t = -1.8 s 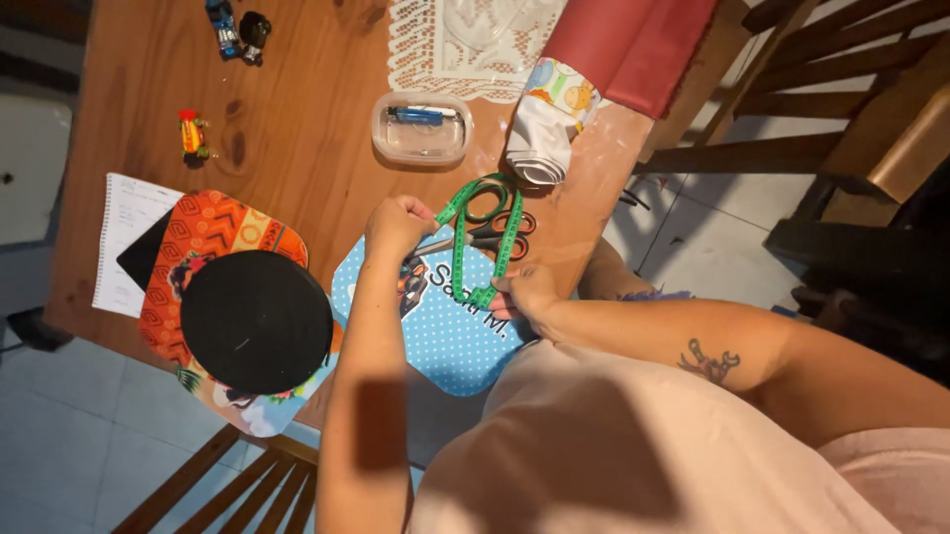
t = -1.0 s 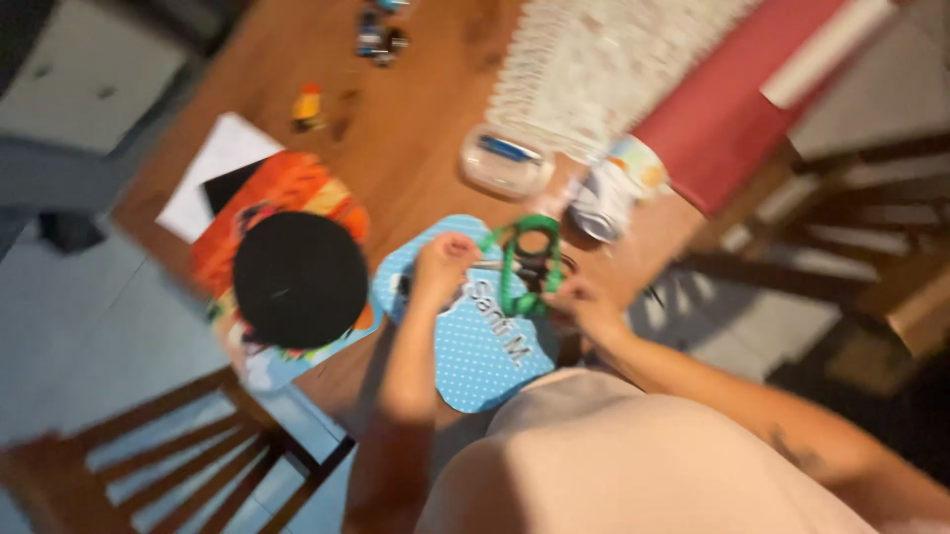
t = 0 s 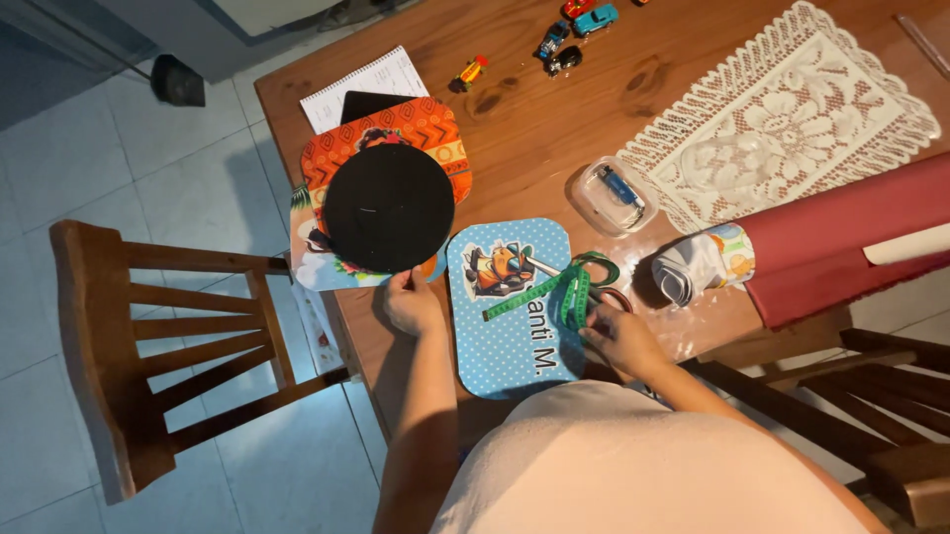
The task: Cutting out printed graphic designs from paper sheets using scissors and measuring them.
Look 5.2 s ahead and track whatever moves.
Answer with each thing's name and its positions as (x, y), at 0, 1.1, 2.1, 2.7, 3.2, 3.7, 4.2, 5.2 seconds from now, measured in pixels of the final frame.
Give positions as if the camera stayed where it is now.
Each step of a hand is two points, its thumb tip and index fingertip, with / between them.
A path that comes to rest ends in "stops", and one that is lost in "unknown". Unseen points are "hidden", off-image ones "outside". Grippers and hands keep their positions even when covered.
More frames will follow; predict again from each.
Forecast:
green measuring tape: (567, 295) (564, 294) (569, 283) (563, 279) (565, 282) (590, 284) (572, 283) (588, 318)
black webbing strap roll: (389, 208) (391, 209) (412, 198) (410, 214) (424, 214) (429, 216) (411, 215) (385, 226)
left hand: (417, 269)/(412, 274) (452, 259)/(441, 244) (99, 317)/(82, 325) (515, 321)/(510, 312) (563, 315)/(558, 327) (558, 303)/(560, 326) (558, 326)/(572, 334) (418, 318)/(430, 297)
right hand: (586, 334)/(589, 326) (582, 326)/(585, 319) (591, 303)/(610, 306) (584, 295)/(589, 286) (591, 296)/(585, 290) (588, 317)/(580, 325) (561, 322)/(555, 321) (613, 362)/(612, 363)

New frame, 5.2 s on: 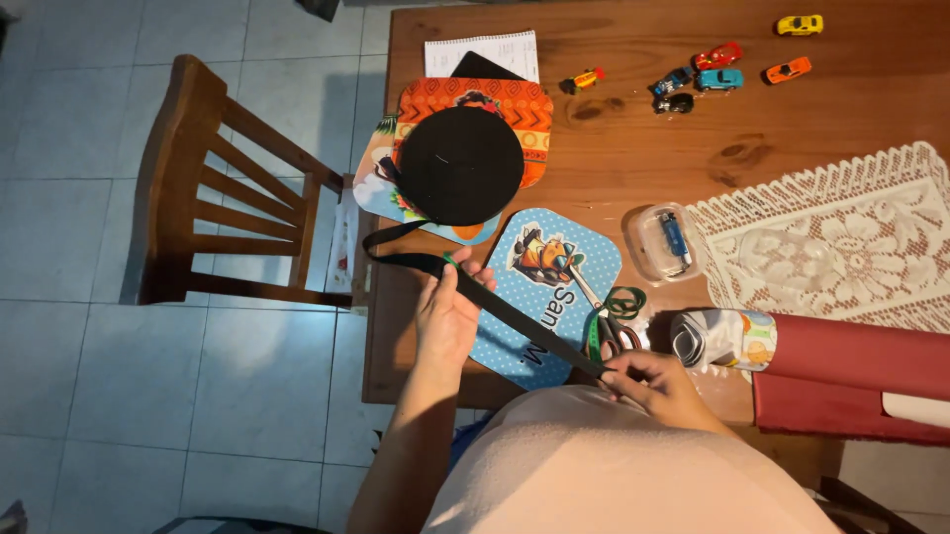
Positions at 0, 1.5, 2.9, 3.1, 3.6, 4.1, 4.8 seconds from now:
green measuring tape: (597, 335) (597, 352) (621, 325) stops
black webbing strap roll: (460, 166) (458, 166) (491, 163) (498, 162) (507, 165) (500, 166) (490, 162)
black and red scissors: (598, 307) (598, 307) (598, 307) (601, 314) (612, 320) (601, 317) (725, 375)
left hand: (448, 264)/(466, 251) (506, 318)/(517, 320) (501, 257)/(528, 266) (474, 256)/(500, 275) (489, 255)/(513, 276) (508, 263)/(531, 283) (554, 272)/(579, 295)
right hand: (603, 381)/(602, 382) (501, 315)/(490, 295) (607, 279)/(609, 284) (634, 351)/(637, 338) (616, 353)/(627, 333) (616, 355)/(625, 344) (780, 447)/(703, 444)

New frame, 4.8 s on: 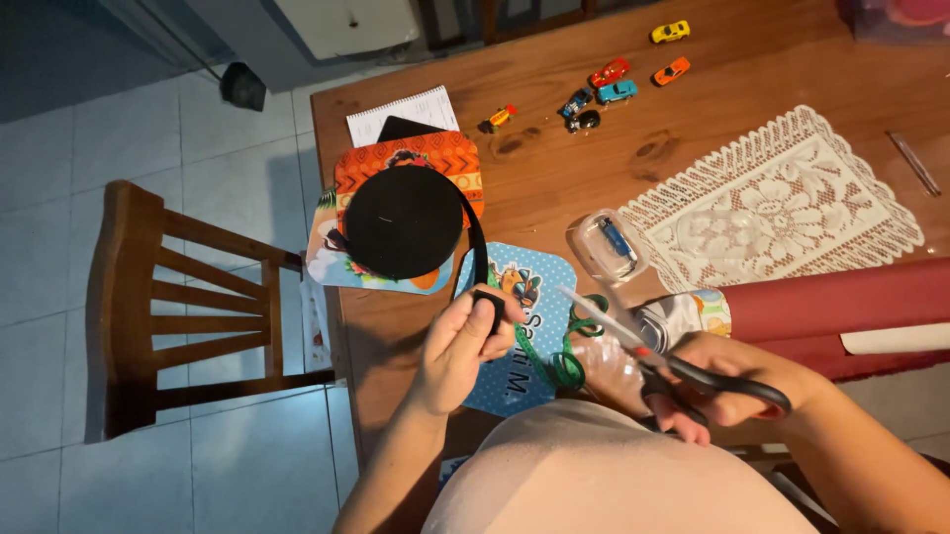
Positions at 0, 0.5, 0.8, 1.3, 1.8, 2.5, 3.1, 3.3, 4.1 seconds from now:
black and red scissors: (656, 362) (621, 361) (608, 363) (598, 365) (587, 282) (495, 408) (541, 417) (572, 348) (528, 279)
left hand: (486, 305)/(518, 320) (499, 309)/(529, 316) (550, 347)/(530, 379) (549, 358)/(513, 380) (557, 350)/(545, 277) (477, 307)/(485, 309) (433, 272)/(439, 271) (450, 274)/(461, 291) (511, 330)/(518, 347)
right hand: (719, 415)/(667, 430) (683, 397)/(650, 425) (694, 395)/(667, 414) (665, 403)/(664, 421) (571, 347)/(564, 320) (529, 411)/(530, 395) (557, 412)/(574, 410) (560, 382)/(580, 377) (497, 319)/(508, 308)

